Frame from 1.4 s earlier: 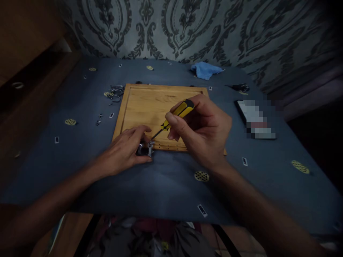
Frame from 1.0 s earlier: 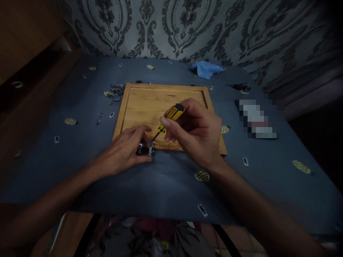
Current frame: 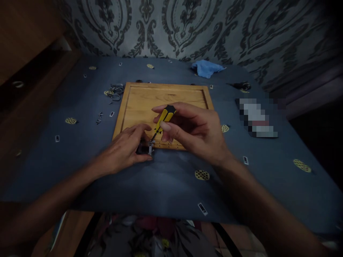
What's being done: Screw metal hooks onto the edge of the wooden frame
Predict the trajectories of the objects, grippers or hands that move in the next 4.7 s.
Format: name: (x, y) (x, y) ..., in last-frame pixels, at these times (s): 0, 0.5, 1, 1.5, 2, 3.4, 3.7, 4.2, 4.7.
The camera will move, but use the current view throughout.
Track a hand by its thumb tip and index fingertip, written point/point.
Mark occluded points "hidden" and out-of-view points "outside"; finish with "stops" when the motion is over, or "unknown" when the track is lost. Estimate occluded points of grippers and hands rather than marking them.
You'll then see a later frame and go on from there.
yellow and black screwdriver: (162, 121) (168, 120) (165, 121) (164, 123) (172, 120) (168, 119) (165, 124) (169, 119) (165, 121)
right hand: (156, 128)/(156, 121) (156, 121)/(172, 122) (154, 126)/(168, 124) (157, 122)/(159, 114) (162, 116)/(175, 118) (157, 123)/(157, 121) (154, 129)/(157, 123) (158, 118)/(174, 120) (153, 123)/(169, 123)

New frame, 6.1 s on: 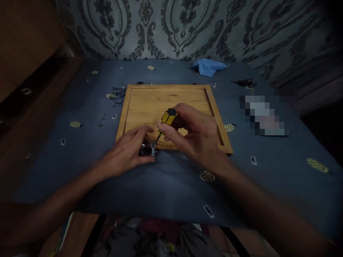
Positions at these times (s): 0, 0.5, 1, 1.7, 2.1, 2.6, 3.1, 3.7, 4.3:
left hand: (155, 159)/(154, 135) (138, 127)/(134, 113) (155, 159)/(154, 136) (155, 157)/(153, 144) (155, 156)/(153, 142) (156, 158)/(158, 136) (158, 160)/(154, 123) (156, 159)/(160, 132) (156, 158)/(158, 135)

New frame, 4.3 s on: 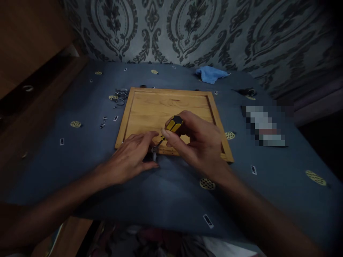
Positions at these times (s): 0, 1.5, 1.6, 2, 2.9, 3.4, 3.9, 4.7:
left hand: (156, 163)/(159, 140) (156, 162)/(158, 139) (155, 162)/(158, 138) (155, 163)/(158, 137) (154, 164)/(154, 132) (155, 163)/(157, 135) stops
right hand: (157, 133)/(170, 136) (159, 136)/(168, 130) (161, 132)/(173, 129) (158, 135)/(171, 132) (156, 139)/(171, 134) (157, 137)/(172, 134) (160, 133)/(174, 137) (163, 132)/(175, 134)

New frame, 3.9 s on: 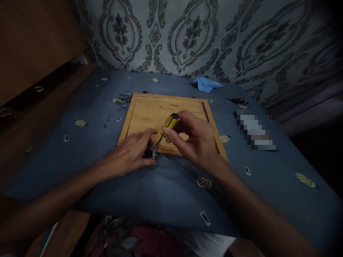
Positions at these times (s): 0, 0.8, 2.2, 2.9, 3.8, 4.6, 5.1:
yellow and black screwdriver: (167, 128) (169, 126) (169, 127) (174, 122) (171, 125) stops
left hand: (154, 161)/(157, 136) (154, 162)/(157, 136) (155, 161)/(156, 138) (155, 162)/(157, 137) (151, 163)/(153, 148) (151, 158)/(156, 150) (151, 158)/(155, 150)
right hand: (161, 128)/(173, 132) (164, 128)/(174, 129) (157, 130)/(172, 129) (164, 119)/(178, 120) (161, 124)/(176, 128) (161, 125)/(175, 129) (162, 126)/(172, 128)

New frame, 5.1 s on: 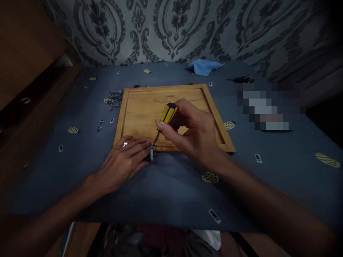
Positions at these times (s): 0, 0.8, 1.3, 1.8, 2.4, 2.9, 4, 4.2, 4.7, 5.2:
yellow and black screwdriver: (165, 120) (165, 121) (165, 123) (160, 128) (156, 128) (154, 128) (165, 123) (169, 119) (166, 122) (162, 122)
right hand: (154, 124)/(165, 125) (151, 124)/(168, 127) (151, 126)/(169, 129) (144, 135)/(160, 128) (142, 135)/(158, 135) (144, 134)/(151, 130) (151, 124)/(167, 128) (158, 120)/(168, 123) (159, 124)/(165, 128) (157, 124)/(163, 129)

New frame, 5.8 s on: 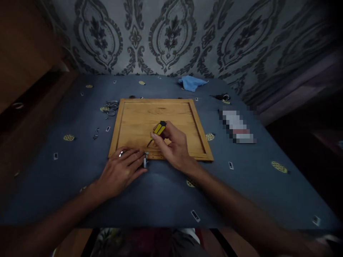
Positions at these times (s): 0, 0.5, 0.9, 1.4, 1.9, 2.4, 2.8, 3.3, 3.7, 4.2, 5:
yellow and black screwdriver: (156, 133) (158, 142) (158, 143) (152, 141) (133, 137) (143, 140) (147, 140) (149, 140) (147, 142) (144, 145) (143, 144)
right hand: (151, 134)/(159, 139) (154, 139)/(160, 143) (154, 142)/(158, 145) (142, 143)/(148, 141) (119, 140)/(139, 140) (134, 144)/(142, 141) (135, 141)/(150, 141) (137, 139)/(155, 142) (135, 142)/(151, 142) (137, 151)/(132, 136) (134, 149)/(136, 137)

